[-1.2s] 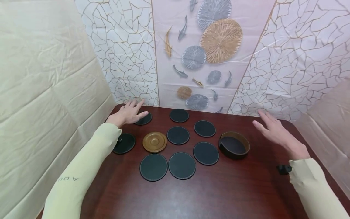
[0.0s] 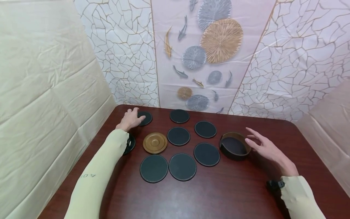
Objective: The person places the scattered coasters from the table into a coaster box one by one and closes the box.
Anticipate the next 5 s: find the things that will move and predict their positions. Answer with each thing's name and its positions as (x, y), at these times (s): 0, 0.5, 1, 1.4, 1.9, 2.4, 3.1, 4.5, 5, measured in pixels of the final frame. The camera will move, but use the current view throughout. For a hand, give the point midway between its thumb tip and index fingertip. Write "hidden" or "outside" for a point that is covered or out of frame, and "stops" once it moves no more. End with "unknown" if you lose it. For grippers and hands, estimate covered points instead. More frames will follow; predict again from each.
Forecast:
black round coaster: (143, 119) (143, 119) (144, 119) (144, 119) (144, 119) (144, 119) (145, 119) (162, 119) (177, 119)
left hand: (145, 112) (149, 116) (148, 119) (148, 120) (148, 121) (146, 118) (143, 113) (159, 113) (172, 113)
right hand: (249, 133) (248, 136) (248, 139) (248, 143) stops

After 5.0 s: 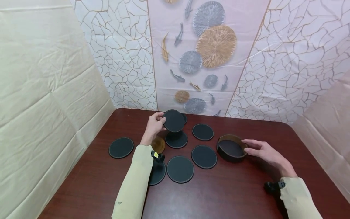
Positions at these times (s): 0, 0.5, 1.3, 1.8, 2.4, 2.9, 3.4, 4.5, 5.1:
black round coaster: (174, 121) (183, 122) (203, 127) (215, 133) (223, 138) (228, 142) (230, 143) (231, 149) (231, 149)
left hand: (169, 116) (179, 117) (196, 122) (209, 128) (217, 132) (222, 136) (223, 138) (218, 138) (204, 134)

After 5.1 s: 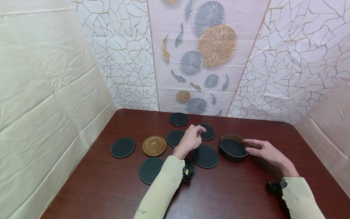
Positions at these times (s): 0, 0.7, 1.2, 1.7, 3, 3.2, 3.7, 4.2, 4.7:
left hand: (205, 134) (190, 132) (180, 132) (154, 127) (127, 133) (126, 137) (124, 142) (127, 142) (127, 143)

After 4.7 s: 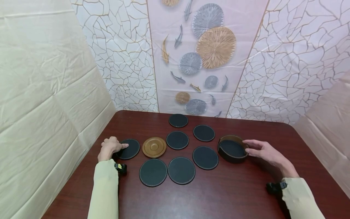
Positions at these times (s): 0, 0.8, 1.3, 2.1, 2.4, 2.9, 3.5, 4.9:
black round coaster: (128, 149) (128, 144) (128, 138) (133, 131) (140, 129) (149, 128) (163, 124) (195, 129)
left hand: (127, 144) (126, 134) (124, 128) (129, 124) (135, 123) (143, 121) (157, 118) (188, 122)

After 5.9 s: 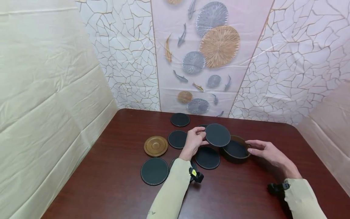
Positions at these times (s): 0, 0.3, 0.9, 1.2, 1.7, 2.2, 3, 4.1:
black round coaster: (217, 135) (222, 137) (227, 138) (229, 139) (230, 142) (234, 146) (235, 151) (235, 151)
left hand: (209, 130) (213, 132) (218, 134) (220, 135) (222, 136) (225, 140) (225, 141) (205, 136)

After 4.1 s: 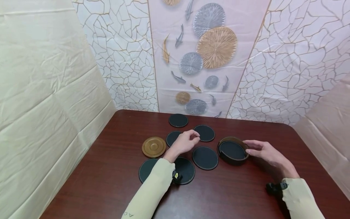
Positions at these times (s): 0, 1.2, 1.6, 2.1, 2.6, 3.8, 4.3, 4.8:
left hand: (203, 137) (177, 147) (167, 154) (159, 162) (160, 164) (156, 164) (156, 160) (158, 156)

